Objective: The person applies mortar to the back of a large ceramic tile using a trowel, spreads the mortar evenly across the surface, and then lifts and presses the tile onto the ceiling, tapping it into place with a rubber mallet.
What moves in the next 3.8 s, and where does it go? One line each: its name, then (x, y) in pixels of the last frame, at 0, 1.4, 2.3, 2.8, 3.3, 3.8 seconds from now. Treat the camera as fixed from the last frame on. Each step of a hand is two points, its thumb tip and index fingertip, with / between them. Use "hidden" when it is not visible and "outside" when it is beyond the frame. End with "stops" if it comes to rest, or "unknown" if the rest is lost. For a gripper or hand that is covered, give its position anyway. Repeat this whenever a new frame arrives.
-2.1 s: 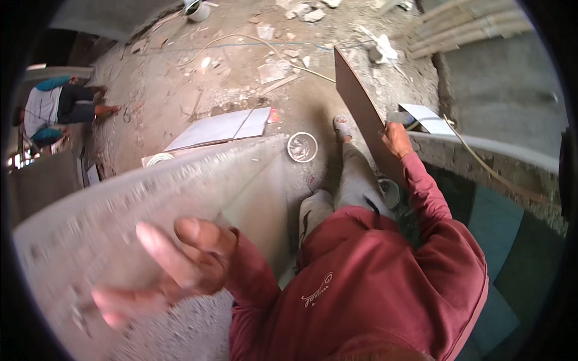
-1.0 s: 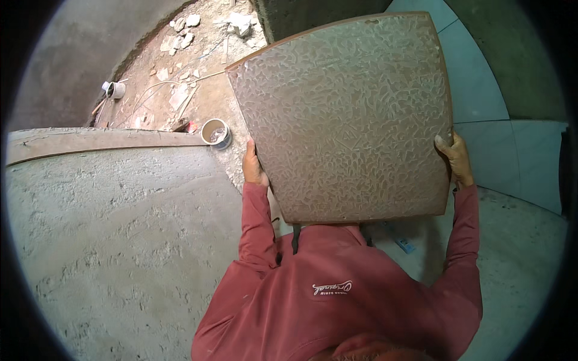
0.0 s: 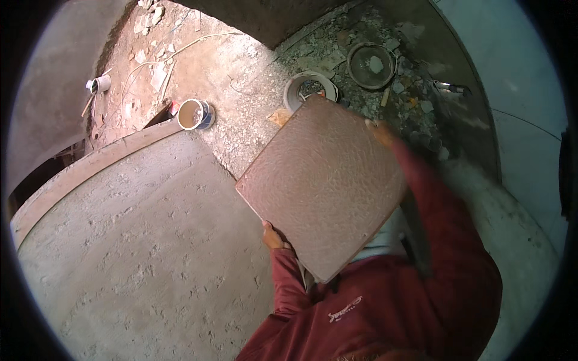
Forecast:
large square ceramic tile with brown back: (321, 185) (289, 115) (255, 195) (261, 190) (272, 193) (277, 200)
white plastic bucket holding small parts: (310, 90) (310, 90) (310, 90) (310, 90) (314, 90) (247, 123)
left hand: (263, 221)/(271, 216) (304, 154)/(310, 146) (276, 250)/(272, 247) (254, 265)/(253, 260) (273, 221)/(270, 234) (278, 234)/(277, 243)
right hand: (366, 122)/(376, 121) (279, 61)/(289, 56) (263, 158)/(259, 152) (272, 153)/(268, 148) (312, 70)/(303, 59) (248, 101)/(244, 96)

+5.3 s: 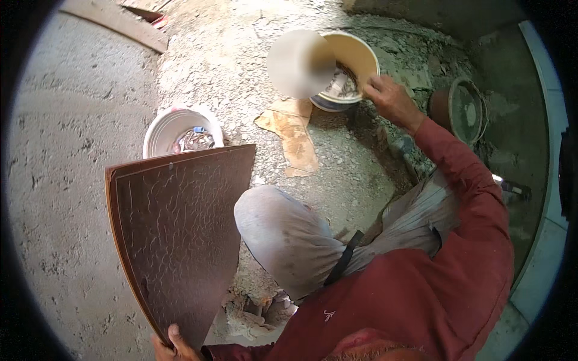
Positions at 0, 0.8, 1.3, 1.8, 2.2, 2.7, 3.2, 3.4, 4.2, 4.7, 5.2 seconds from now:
large square ceramic tile with brown back: (176, 235) (198, 202) (173, 216) (172, 12) (347, 84) (334, 106) (321, 105) (321, 106) (351, 101) (313, 102) (318, 102)
blue and white paint bucket: (343, 70) (393, 82) (393, 82) (393, 82) hidden hidden hidden hidden hidden hidden hidden
left hand: (173, 321)/(170, 330) (176, 282)/(176, 317) (205, 359)/outside unknown
right hand: (372, 95)/(369, 91) (247, 197)/(247, 211) (238, 193)/(233, 202) outside (430, 10)/(431, 8) (402, 47)/(407, 47) (482, 66)/(480, 65) (495, 157)/(493, 159) (441, 123)/(430, 129) (454, 151)/(456, 153) (452, 154)/(453, 158)

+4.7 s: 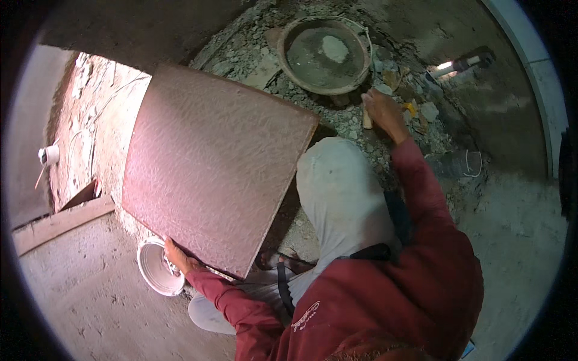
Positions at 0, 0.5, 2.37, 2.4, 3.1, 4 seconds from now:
trowel with wooden handle: (367, 108) (383, 107) (332, 84) (333, 84) (320, 74) (162, 98)
left hand: (167, 236)/(171, 232) (169, 235)/(174, 231) (171, 234)/(176, 234) (171, 234)/(176, 234) (173, 232)/(177, 230) (176, 226)/(180, 222)
right hand: (360, 98)/(370, 93) (376, 92)/(384, 92) (339, 72)/(342, 79) (341, 73)/(343, 81) (346, 74)/(345, 71) (197, 73)/(205, 67)

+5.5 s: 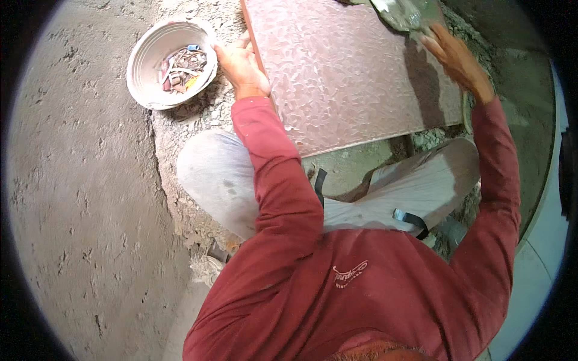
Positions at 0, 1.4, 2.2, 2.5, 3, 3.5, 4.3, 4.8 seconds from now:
large square ceramic tile with brown back: (352, 59) (347, 46) (345, 36) (341, 40) (349, 40) (348, 39) (349, 39) (356, 39)
trowel with wooden handle: (411, 23) outside outside outside outside outside outside outside
left hand: (209, 46)/(252, 30) (223, 42)/(250, 28) (223, 42)/(257, 26) (221, 45)/(256, 30) (223, 43)/(255, 31) (226, 40)/(258, 29) (221, 45)/(249, 34) (221, 43)/(246, 33)
right hand: (424, 42)/(431, 35) (376, 7)/(382, 19) outside/(362, 5) outside outside (404, 0)/(408, 12) (339, 3)/outside (442, 8)/(443, 8)

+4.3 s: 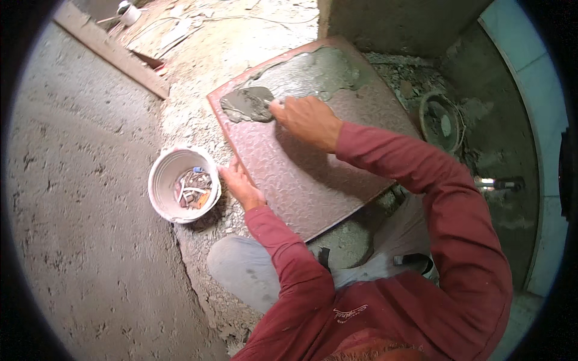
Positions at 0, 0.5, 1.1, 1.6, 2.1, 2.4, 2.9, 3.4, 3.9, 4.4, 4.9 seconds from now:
trowel with wooden handle: (260, 104) (352, 62) (388, 100) (464, 140) (443, 142) (441, 144) (442, 139) (449, 148) (411, 116) (409, 122) (383, 138)
left hand: (218, 169)/(237, 155) (217, 168)/(234, 155) (220, 165)/(227, 160) (227, 163)/(232, 161) (227, 166)/(231, 162) (227, 167)/(231, 164) (232, 166)/(234, 162) (234, 168)/(241, 161) (236, 166)/(243, 159) stops
right hand: (288, 117)/(288, 113) (367, 69)/(368, 68) (404, 114)/(406, 114) (478, 154)/(480, 145) (450, 158)/(451, 152) (449, 162)/(450, 151) (452, 149)/(452, 147) (456, 152)/(451, 156) (431, 140)/(432, 123) (427, 128)/(428, 136) (404, 154)/(411, 146)

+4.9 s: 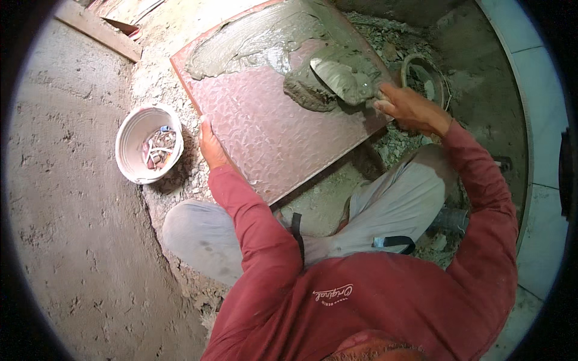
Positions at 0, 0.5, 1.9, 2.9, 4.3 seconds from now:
trowel with wooden handle: (355, 87) (365, 76) (311, 102) (322, 70) (276, 93)
left hand: (203, 121)/(212, 113) (202, 120)/(211, 112) (188, 131)/(210, 109) (197, 124)/(214, 108) (192, 132)/(215, 109)
right hand: (379, 105)/(387, 97) (386, 100)/(393, 91) (343, 112)/(342, 96) (343, 66)/(347, 79) (303, 87)/(314, 85)

